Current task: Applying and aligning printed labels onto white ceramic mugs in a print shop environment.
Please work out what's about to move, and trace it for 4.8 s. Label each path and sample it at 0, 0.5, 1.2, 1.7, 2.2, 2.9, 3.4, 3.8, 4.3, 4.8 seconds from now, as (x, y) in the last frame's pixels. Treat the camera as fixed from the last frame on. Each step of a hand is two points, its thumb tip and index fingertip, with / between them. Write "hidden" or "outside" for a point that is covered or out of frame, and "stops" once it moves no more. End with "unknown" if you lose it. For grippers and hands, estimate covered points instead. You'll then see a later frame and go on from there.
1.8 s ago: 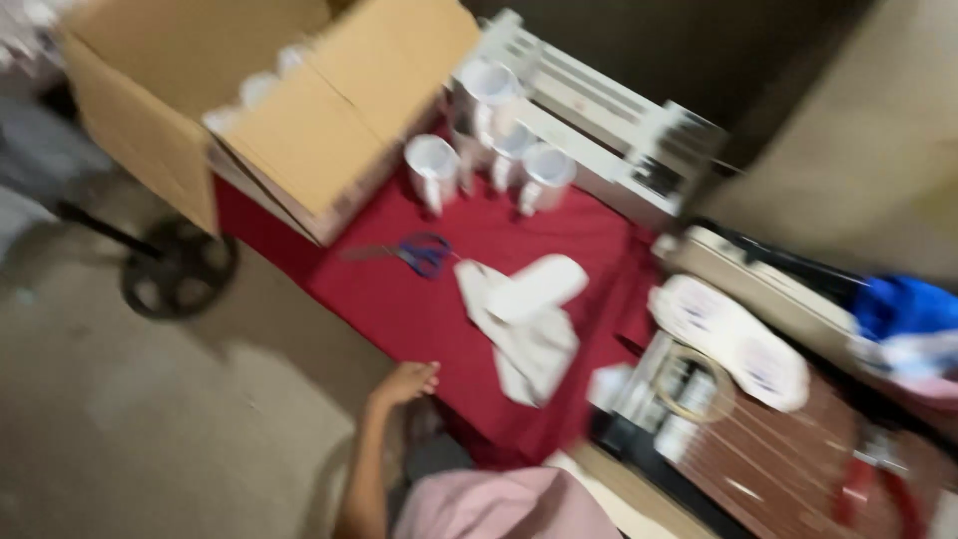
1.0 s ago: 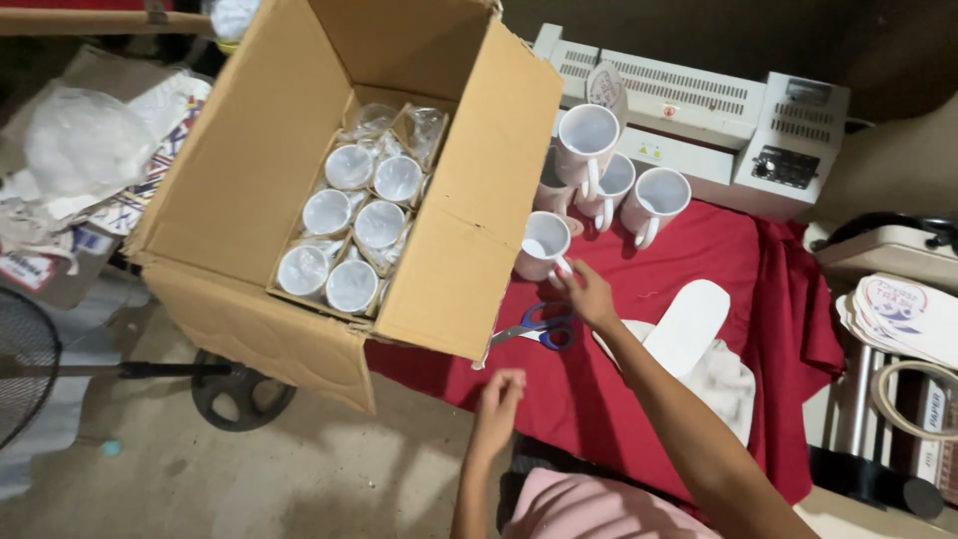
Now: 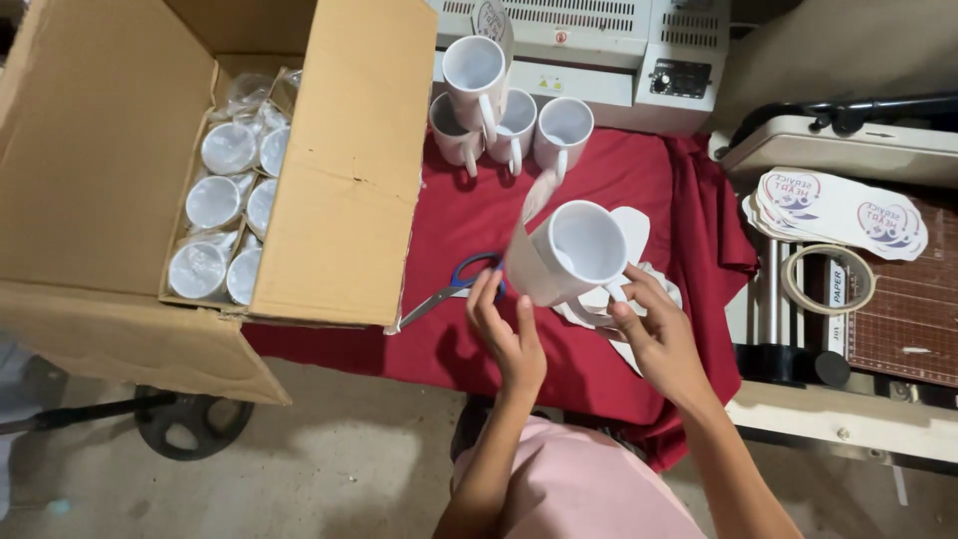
white ceramic mug: (569, 255) (590, 281) (586, 353) (581, 490) outside outside outside outside outside outside
oval printed paper label: (528, 217) (551, 270) (567, 337) (584, 404) (591, 513) (625, 533) (615, 520) (615, 520) outside outside
left hand: (527, 299)/(486, 276) (568, 327)/(531, 249) (556, 396)/(550, 294) (569, 498)/(554, 445) outside outside outside outside outside outside
right hand: (617, 301)/(608, 309) (636, 326)/(621, 332) (648, 403)/(645, 393) (689, 496)/(685, 489) outside outside outside outside outside outside

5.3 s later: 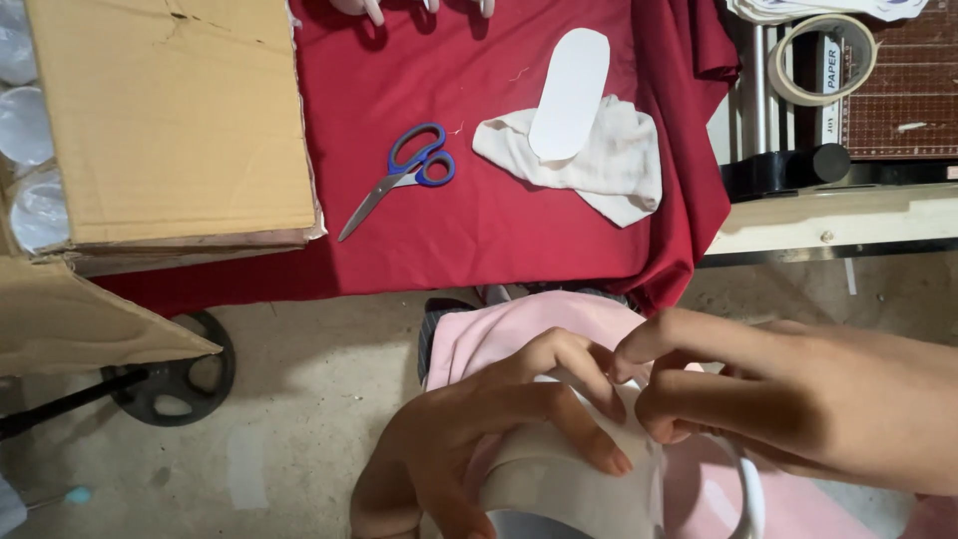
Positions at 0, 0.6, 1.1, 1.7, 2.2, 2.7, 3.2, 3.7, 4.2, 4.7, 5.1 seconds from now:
white ceramic mug: (576, 476) (582, 488) (579, 491) (605, 491) (582, 385) (509, 190) (524, 147) (520, 144) (469, 179) stops
oval printed paper label: (569, 449) (571, 463) (569, 469) (594, 468) hidden hidden hidden (529, 39) (518, 76) (505, 72) (515, 74)
left hand: outside/(561, 519) outside/(611, 479) outside/(620, 476) outside/(635, 481) (574, 427)/(613, 323) (452, 230)/(503, 181) (456, 173)/(507, 130) (560, 223)/(487, 161) (476, 236)/(468, 197) (453, 223)/(465, 174) (438, 219)/(462, 166)
right hand: (691, 455)/(660, 423) (690, 450)/(647, 402) (676, 474)/(649, 428) (673, 445)/(645, 401) (636, 348)/(626, 322) (645, 122)/(581, 140) (554, 204)/(619, 149) (545, 206)/(601, 185) (531, 235)/(515, 183) (512, 215)/(501, 195) (572, 100)/outside

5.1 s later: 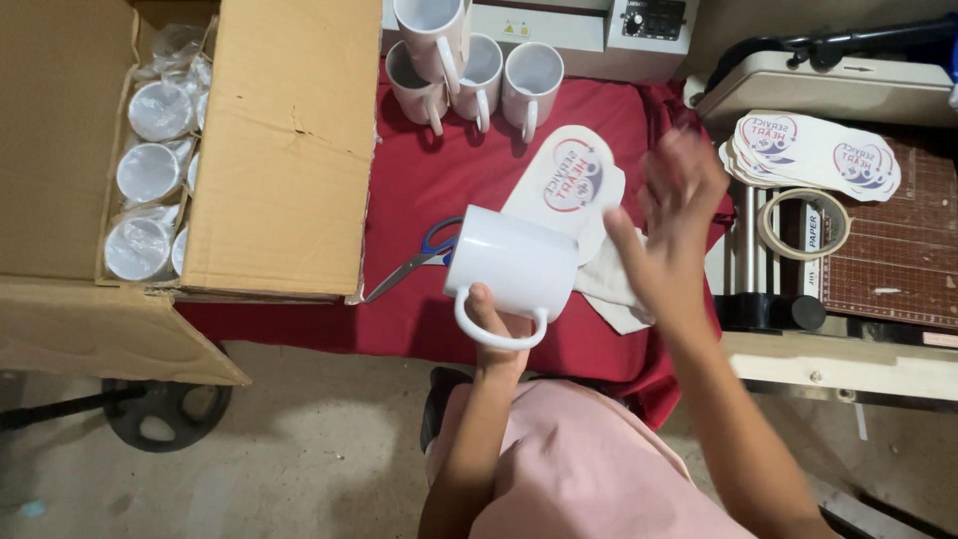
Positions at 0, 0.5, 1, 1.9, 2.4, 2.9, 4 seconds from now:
white ceramic mug: (512, 266) (533, 271) (528, 279) (518, 283) (513, 291) (509, 285) (653, 267)
oval printed paper label: (560, 186) (580, 188) (573, 242) (535, 282) (541, 287) (534, 282) (675, 273)
left hand: (476, 292)/(501, 249) (507, 309)/(518, 262) (491, 299)/(525, 255) (511, 328)/(522, 277) (535, 329)/(510, 283) (529, 317)/(502, 277) (646, 289)/(609, 250)
right hand: (606, 216)/(687, 148) (582, 200)/(663, 103) (571, 249)/(621, 180) (570, 340)/(553, 333) (569, 347)/(569, 345) (550, 332)/(560, 298) (699, 301)/(752, 243)

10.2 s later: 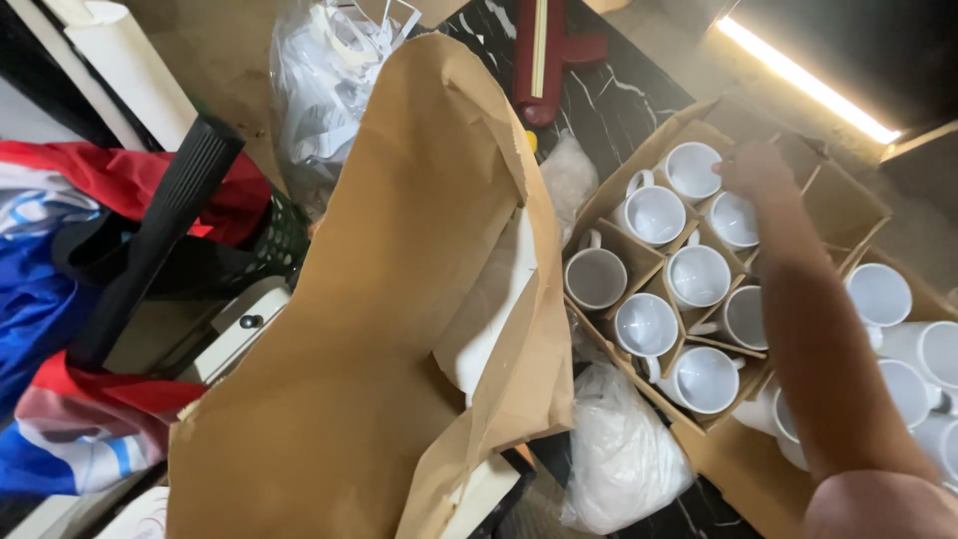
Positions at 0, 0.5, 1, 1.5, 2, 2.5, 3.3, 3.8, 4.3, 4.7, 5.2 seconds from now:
right hand: (712, 167)/(724, 162) (744, 254)/(747, 228) outside outside outside outside outside outside outside outside outside

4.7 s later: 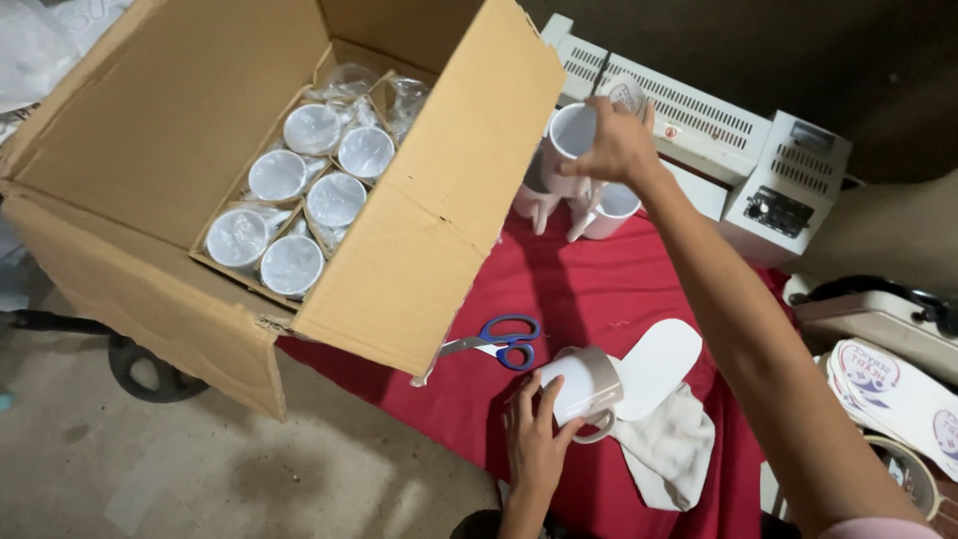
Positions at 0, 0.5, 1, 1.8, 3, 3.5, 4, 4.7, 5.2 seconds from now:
white ceramic mug: (578, 386) (579, 384) (581, 388) (580, 390) (588, 403) (566, 419) (585, 424) stops
white ceramic mug: (575, 147) (559, 143) (605, 153) (692, 262) (663, 283) stops
oval printed paper label: (620, 99) (620, 99) (632, 99) (681, 228) (702, 269) stops
oval printed paper label: (656, 367) (656, 367) (656, 367) (656, 367) (708, 343) (596, 381) (537, 350) (598, 368) (592, 356)
left hand: (580, 421)/(557, 377) (583, 422)/(559, 379) (581, 426)/(557, 379) (580, 428)/(555, 383) (584, 425)/(573, 387) (543, 388)/(540, 364) (551, 389)/(529, 357) (522, 381)/(541, 365) (585, 408)/(564, 376)
right hand: (563, 175)/(593, 99) (542, 175)/(571, 98) (595, 191)/(618, 104) (657, 277)/(728, 229) (721, 363)/(716, 342) (614, 383)/(614, 373) (599, 374)/(601, 337) (599, 374)/(586, 365) (560, 350)/(556, 364)

